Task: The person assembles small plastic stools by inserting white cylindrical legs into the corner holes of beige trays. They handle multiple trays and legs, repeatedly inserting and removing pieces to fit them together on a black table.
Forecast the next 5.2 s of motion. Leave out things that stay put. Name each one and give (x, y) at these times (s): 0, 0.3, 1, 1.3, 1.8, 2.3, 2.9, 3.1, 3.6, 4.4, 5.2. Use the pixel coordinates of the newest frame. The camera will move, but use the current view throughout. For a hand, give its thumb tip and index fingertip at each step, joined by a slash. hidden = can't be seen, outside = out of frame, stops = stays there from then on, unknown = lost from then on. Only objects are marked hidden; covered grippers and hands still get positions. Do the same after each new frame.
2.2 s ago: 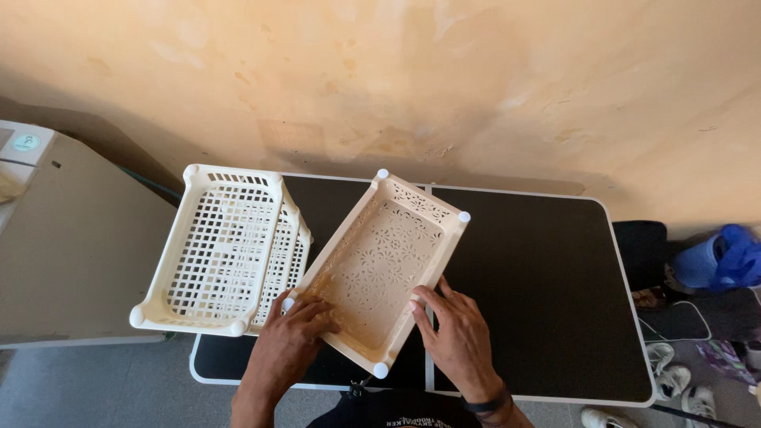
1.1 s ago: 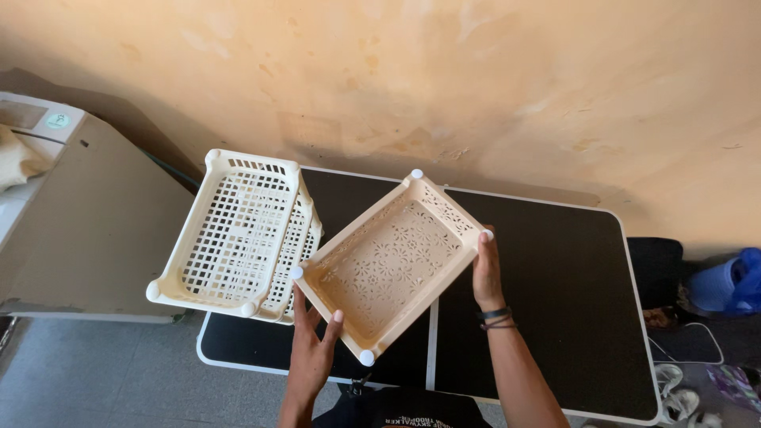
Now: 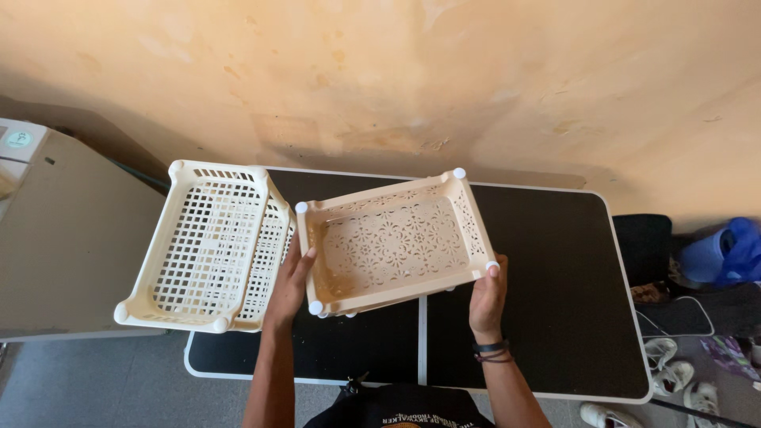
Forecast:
beige perforated tray with white corner caps: (392, 244) (423, 242) (440, 230) (444, 212) (444, 182) (436, 188) (434, 191) (434, 191) (429, 207) (435, 219) (431, 237)
beige perforated tray with four white legs: (392, 273) (419, 264) (436, 242) (442, 231) (448, 212) (430, 228) (433, 243) stops
left hand: (314, 248)/(299, 222) (352, 232)/(336, 201) (351, 262)/(364, 255) (360, 237)/(372, 248) (374, 217)/(373, 212) (352, 212)/(375, 219) (341, 200)/(359, 199) (343, 158)/(341, 157) (366, 166)/(364, 159) (363, 173)/(359, 179) (351, 184)/(350, 185)
right hand: (495, 266)/(480, 260) (522, 268)/(505, 264) (537, 269)/(520, 267) (538, 252)/(522, 251) (531, 218)/(523, 211) (513, 203)/(502, 198) (522, 198)/(499, 196) (515, 162)/(508, 161) (490, 178)/(484, 175) (500, 185)/(500, 186) (537, 191)/(506, 197)

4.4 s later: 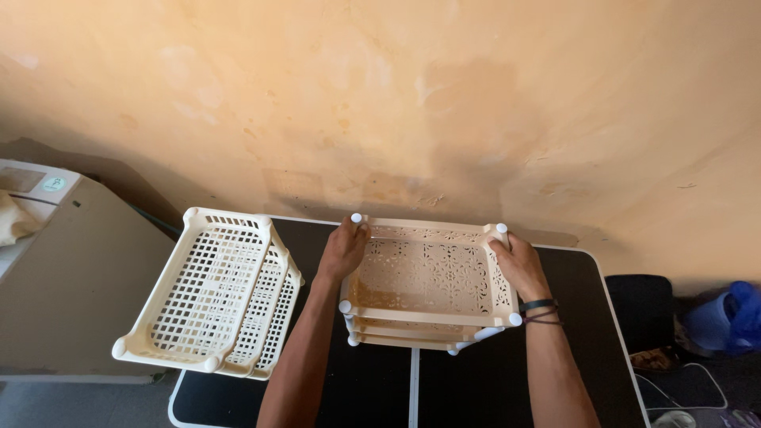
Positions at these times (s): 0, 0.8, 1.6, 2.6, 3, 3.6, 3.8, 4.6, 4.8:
beige perforated tray with white corner caps: (429, 270) (424, 286) (424, 291) (418, 258) (417, 266) (436, 327) (443, 357) (444, 375) (438, 392)
left hand: (363, 225)/(359, 230) (350, 234)/(350, 236) (343, 245)/(348, 246) (334, 225)/(337, 233) (332, 231)/(335, 239) (348, 266)/(349, 279) (360, 282)/(350, 282) (357, 384)/(351, 324) (350, 410)/(359, 355)
right hand: (491, 239)/(492, 241) (522, 245)/(496, 250) (495, 273)/(496, 256) (497, 242)/(495, 233) (492, 275)/(499, 251) (550, 362)/(529, 338) (558, 361)/(549, 338) (522, 381)/(538, 329) (517, 397)/(526, 341)

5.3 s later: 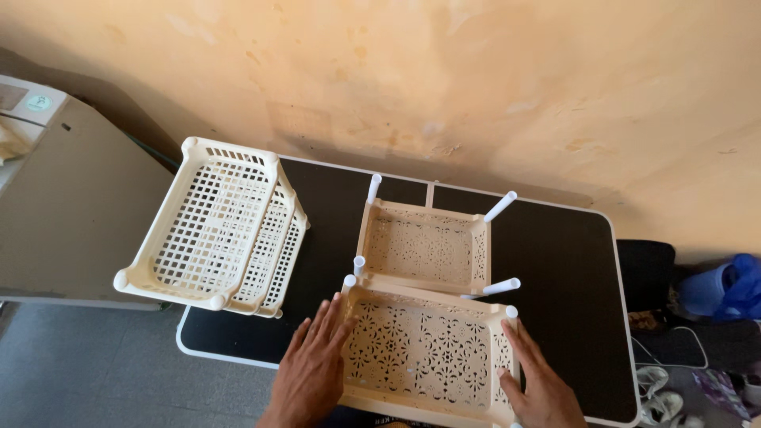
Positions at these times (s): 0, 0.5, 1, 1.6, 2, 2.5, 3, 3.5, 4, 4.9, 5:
beige perforated tray with white corner caps: (426, 353) (432, 357) (432, 356) (429, 358) (427, 362) (432, 358) (428, 358) (428, 355) (426, 363) (447, 308) (445, 308)
left hand: (334, 356)/(354, 314) (350, 365)/(358, 326) (347, 369)/(350, 305) (344, 372)/(351, 334) (339, 376)/(346, 342) (349, 367)/(362, 327) (335, 373)/(346, 333) (342, 366)/(343, 346) (333, 351)/(333, 343) (359, 285)/(348, 276) (360, 281)/(341, 262)
right hand: (500, 374)/(507, 322) (508, 373)/(514, 318) (508, 374)/(518, 319) (509, 374)/(513, 321) (508, 377)/(509, 322) (512, 378)/(501, 326) (510, 376)/(494, 329) (512, 374)/(486, 335) (555, 425)/(522, 369) (514, 341)/(557, 294) (504, 336)/(555, 293)

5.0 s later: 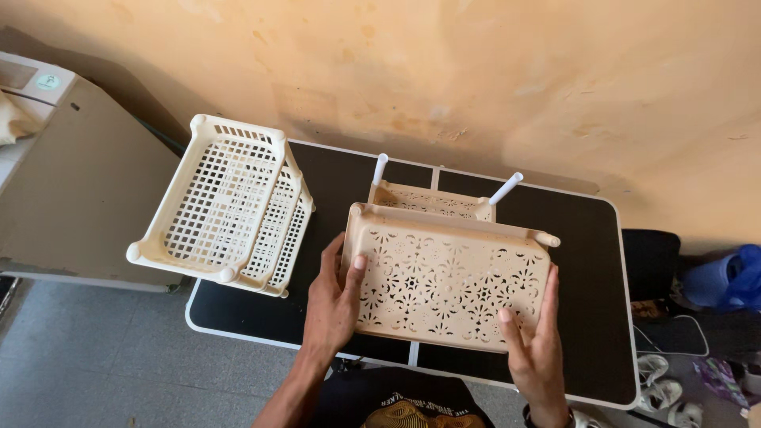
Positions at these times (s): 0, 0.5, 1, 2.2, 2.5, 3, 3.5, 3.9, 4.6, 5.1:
beige perforated tray with white corner caps: (447, 282) (455, 279) (452, 273) (454, 264) (453, 257) (457, 246) (458, 248) (456, 247) (478, 259) (479, 249)
left hand: (363, 255)/(343, 238) (406, 350)/(366, 231) (400, 335)/(358, 217) (405, 320)/(372, 214) (393, 304)/(366, 213) (398, 287)/(357, 209) (401, 294)/(383, 235) (395, 296)/(381, 240) (398, 291)/(365, 218) (406, 272)/(383, 218)
right hand: (505, 309)/(557, 268) (514, 305)/(552, 258) (485, 338)/(543, 264) (488, 327)/(549, 263) (506, 320)/(556, 252) (517, 314)/(565, 244) (518, 308)/(555, 244) (523, 313)/(554, 244) (558, 284)/(583, 239) (518, 284)/(588, 249)

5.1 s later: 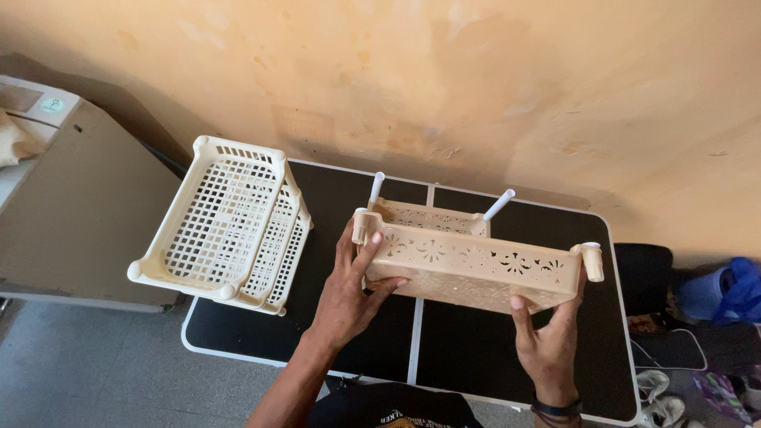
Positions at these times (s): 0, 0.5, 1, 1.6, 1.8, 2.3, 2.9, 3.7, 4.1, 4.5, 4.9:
beige perforated tray with white corner caps: (473, 264) (470, 266) (500, 291) (486, 296) (460, 299) (465, 299) (481, 286) (451, 258) (467, 280) (474, 278) (429, 276)
left hand: (403, 287)/(380, 234) (398, 286)/(379, 241) (405, 270)/(384, 234) (383, 237)/(423, 239) (391, 245)/(426, 243) (392, 245)/(427, 242) (389, 238)/(396, 235) (399, 301)/(324, 240) (476, 343)/(395, 283) (484, 348)/(416, 287) (404, 322)/(351, 252)
right hand: (512, 298)/(577, 263) (523, 306)/(570, 267) (568, 354)/(676, 345) (438, 338)/(452, 326) (468, 353)/(492, 359) (465, 337)/(573, 312) (511, 332)/(598, 341) (560, 305)/(551, 265) (468, 272)/(454, 235) (469, 275)/(455, 237) (495, 274)/(487, 234)

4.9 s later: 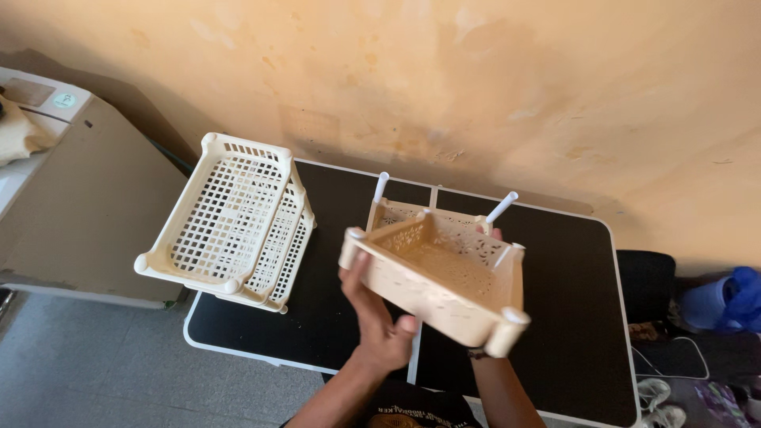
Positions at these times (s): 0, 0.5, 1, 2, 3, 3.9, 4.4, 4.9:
beige perforated tray with white corner caps: (438, 276) (443, 271) (452, 289) (461, 288) (468, 286) (474, 291) (468, 256) (479, 271)
left hand: (413, 318)/(362, 249) (339, 265)/(351, 221) (362, 279)/(364, 245) (364, 278)/(367, 261) (380, 326)/(363, 285) (379, 381)/(371, 277) (378, 276)/(368, 228) (371, 265)/(364, 256)
right hand: (502, 275)/(494, 237) (579, 315)/(550, 272) (546, 347)/(557, 293) (555, 331)/(557, 314) (577, 358)/(563, 363) (635, 371)/(590, 326) (587, 338)/(573, 271) (557, 312)/(560, 290)

